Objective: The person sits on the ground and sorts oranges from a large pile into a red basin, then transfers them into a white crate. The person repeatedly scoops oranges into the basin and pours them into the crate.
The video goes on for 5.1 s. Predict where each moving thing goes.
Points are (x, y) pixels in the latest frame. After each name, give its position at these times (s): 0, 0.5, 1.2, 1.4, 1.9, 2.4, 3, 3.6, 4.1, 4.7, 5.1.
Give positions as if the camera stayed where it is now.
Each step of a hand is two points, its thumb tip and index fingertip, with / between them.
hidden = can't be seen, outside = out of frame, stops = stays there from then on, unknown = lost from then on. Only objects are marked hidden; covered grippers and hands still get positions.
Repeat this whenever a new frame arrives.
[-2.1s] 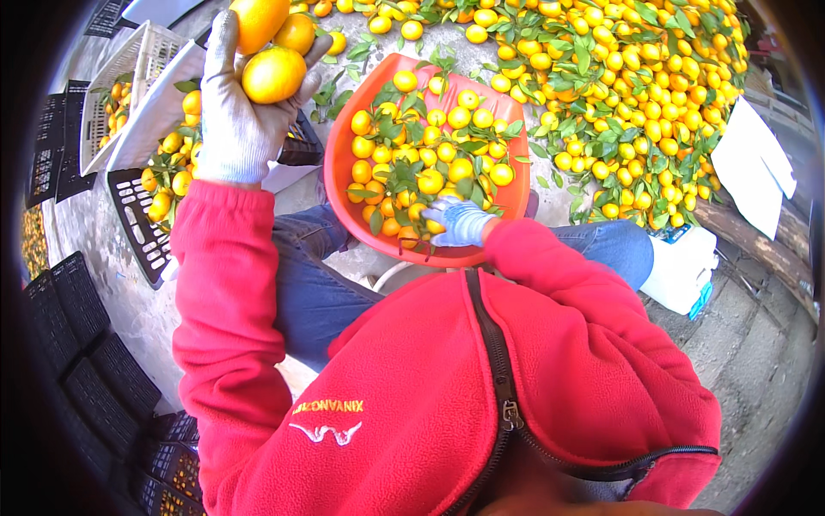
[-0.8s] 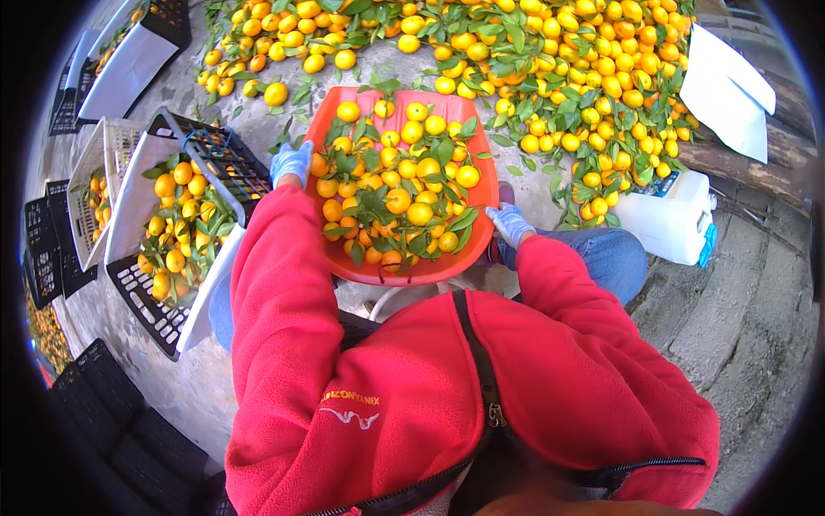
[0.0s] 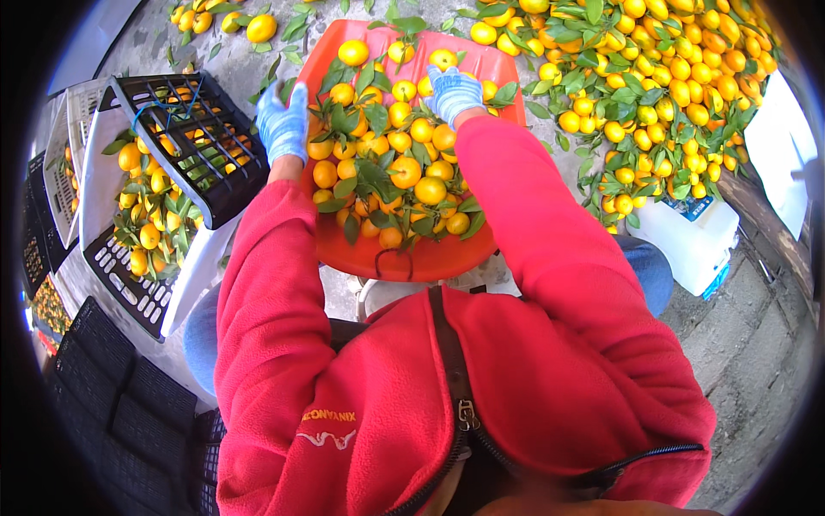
red plastic scoop basin: (406, 152) (408, 166) (408, 166) (408, 166) (422, 131) (409, 135) (392, 178) (213, 443) (220, 415) (145, 409) (105, 346)
large orange with a leaf: (353, 53) (373, 86) (161, 305) hidden hidden hidden hidden hidden hidden hidden hidden
left hand: (303, 84)/(281, 82) (375, 80)/(394, 59) (107, 345)/(115, 308) unknown
right hand: (425, 100)/(430, 69) (476, 89)/(472, 59) (465, 163)/(467, 145) (492, 164)/(496, 148) (507, 190)/(510, 191) (497, 192)/(503, 182) (571, 163)/(579, 153) (416, 502)/(399, 413) (337, 515)/outside unknown

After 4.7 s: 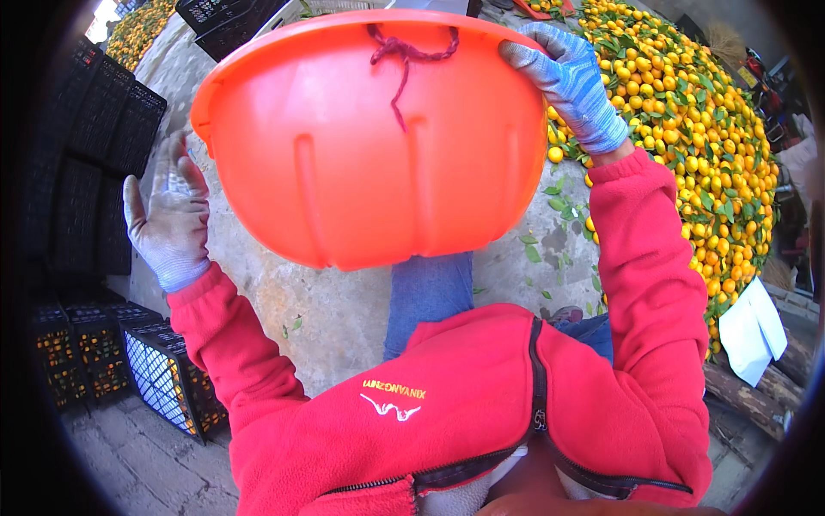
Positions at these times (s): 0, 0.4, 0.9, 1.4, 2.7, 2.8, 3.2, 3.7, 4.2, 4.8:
red plastic scoop basin: (376, 139) (454, 103) (597, 166) (540, 249) stops
left hand: (128, 188)/(161, 139) (165, 177)/(188, 145) (368, 161)/(367, 143) (363, 103)/(363, 80) (422, 138)/(432, 107) (425, 128)/(428, 97) (369, 135)/(374, 110) (370, 103)/(353, 91) (432, 108)/(430, 87) (343, 144)/(339, 121)
right hand: (508, 50)/(504, 49) (647, 39)/(635, 37) (688, 230)/(691, 228) (550, 342)/(560, 333) (549, 323)/(552, 325) (549, 323)/(552, 325) (550, 326)/(552, 327) (546, 326)/(548, 329) (546, 324)/(548, 326) (546, 320)/(547, 321)

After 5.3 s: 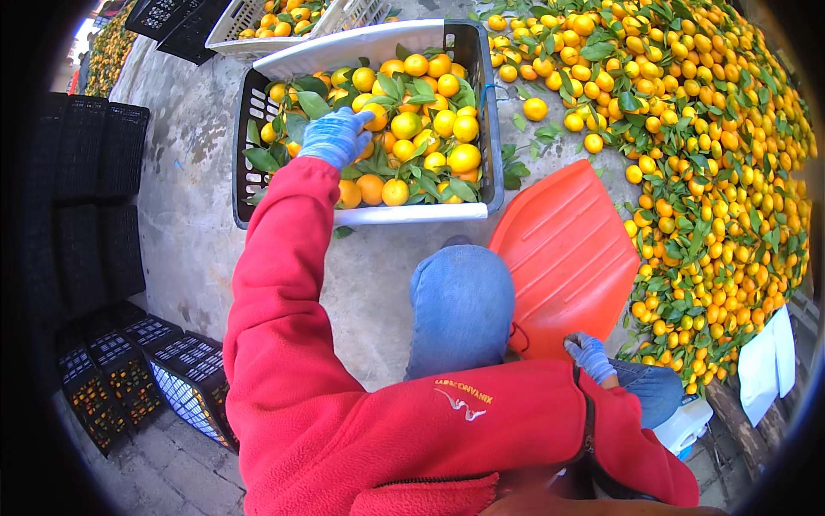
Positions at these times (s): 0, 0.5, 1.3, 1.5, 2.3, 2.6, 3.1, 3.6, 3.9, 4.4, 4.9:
red plastic scoop basin: (562, 264) (563, 266) (563, 267) (563, 261) (564, 261) (561, 264) (560, 263) (552, 263) (550, 261) (541, 286) (570, 244)
left hand: (363, 134)/(361, 118) (318, 102)/(305, 83) (453, 89)/(453, 77) (431, 103)/(430, 82) (450, 131)/(461, 98) (299, 128)/(290, 104) (407, 143)/(413, 108) (437, 90)/(413, 79) (527, 105)/(508, 90) (518, 179)/(507, 161) (526, 204)/(520, 197)
right hand: (566, 345)/(567, 343) (564, 344)/(565, 342) (564, 347)/(566, 345) (562, 345)/(563, 343) (564, 342)/(566, 340) (564, 344)/(566, 342) (562, 343)/(563, 341) (537, 370)/(541, 354) (530, 360)/(534, 347) (521, 373)/(532, 348) (616, 372)/(624, 346)

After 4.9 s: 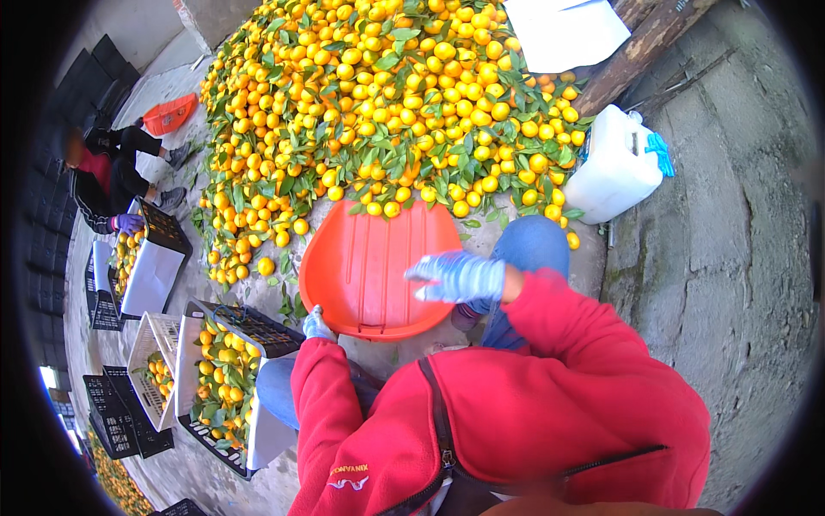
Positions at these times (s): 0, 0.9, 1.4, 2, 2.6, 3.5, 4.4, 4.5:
red plastic scoop basin: (380, 268) (377, 300) stops
handful of leafy oranges, one greenish: hidden (360, 267) (354, 277) (363, 283) (286, 324) (303, 313) (313, 308) (312, 308)
left hand: (319, 306)/(319, 305) (335, 327)/(319, 314) (340, 244)/(353, 244) (345, 250)/(367, 252) (276, 285)/(291, 291) (292, 272)/(307, 280) (273, 278)/(312, 272) (274, 276)/(313, 272)
right hand: (420, 296)/(410, 276) (377, 132)/(370, 127) (346, 151)/(337, 138) (366, 242)/(351, 233) (375, 128)/(385, 114) (394, 144)/(393, 132) (392, 165)/(397, 155) (396, 169)/(401, 156)

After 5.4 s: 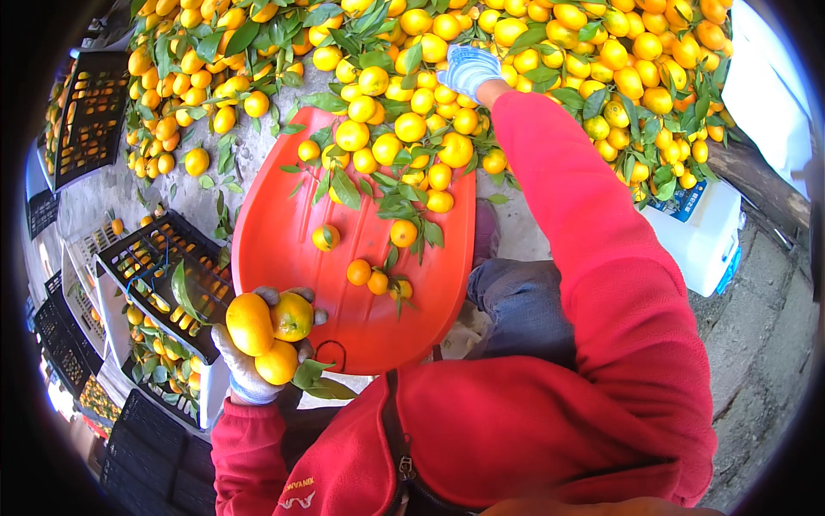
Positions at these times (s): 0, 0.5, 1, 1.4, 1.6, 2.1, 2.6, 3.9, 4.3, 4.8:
handful of leafy oranges, one greenish: (269, 334) (199, 363) (159, 395) (156, 390) (168, 404) (184, 370) (257, 366) hidden hidden hidden
left hand: (202, 325)/(272, 296) (142, 379)/(181, 319) (121, 419)/(128, 344) (113, 408)/(117, 351) (122, 421)/(122, 372) (134, 371)/(165, 325) (206, 376)/(212, 334) (136, 329)/(167, 281) (141, 333)/(173, 280) (170, 319)/(197, 277)
right hand: (438, 73)/(451, 59) (409, 92)/(402, 105) (356, 141)/(351, 133) (395, 173)/(390, 164) (388, 241)/(399, 206) (380, 225)/(382, 214) (233, 345)/(236, 330) (392, 185)/(410, 159) (377, 201)/(379, 182) (296, 261)/(299, 247)

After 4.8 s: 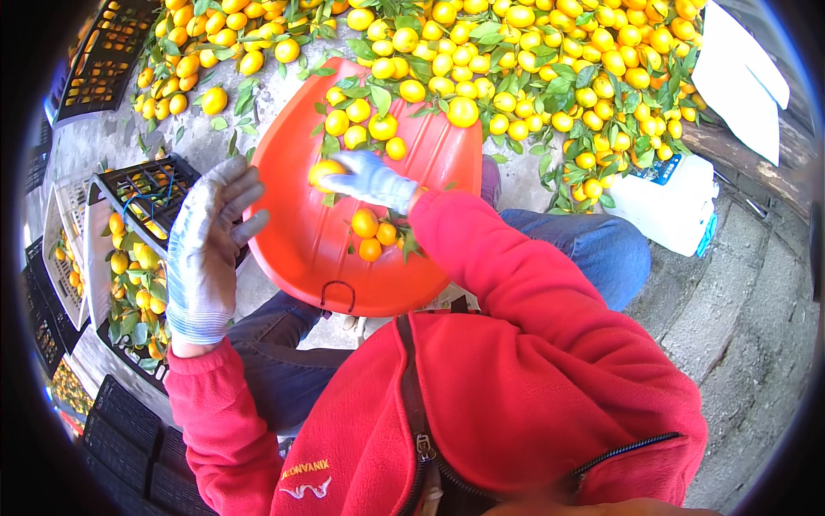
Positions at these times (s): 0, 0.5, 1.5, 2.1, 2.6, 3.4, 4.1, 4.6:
handful of large oranges: (327, 175) (249, 259) (232, 250) (243, 258) (236, 272) (225, 224) (162, 242) (137, 262)
left hand: (200, 187)/(233, 161) (236, 205)/(255, 193) (202, 194)/(239, 185) (214, 199)/(246, 175) (207, 222)/(235, 187) (124, 221)/(212, 162) (85, 274)/(140, 174) (74, 291)/(116, 192)
right hand: (320, 185)/(319, 178) (368, 65)/(384, 41) (424, 37)/(438, 15) (406, 150)/(423, 130) (404, 153)/(390, 132) (384, 151)/(407, 149) (347, 148)/(346, 140) (361, 228)/(358, 225)

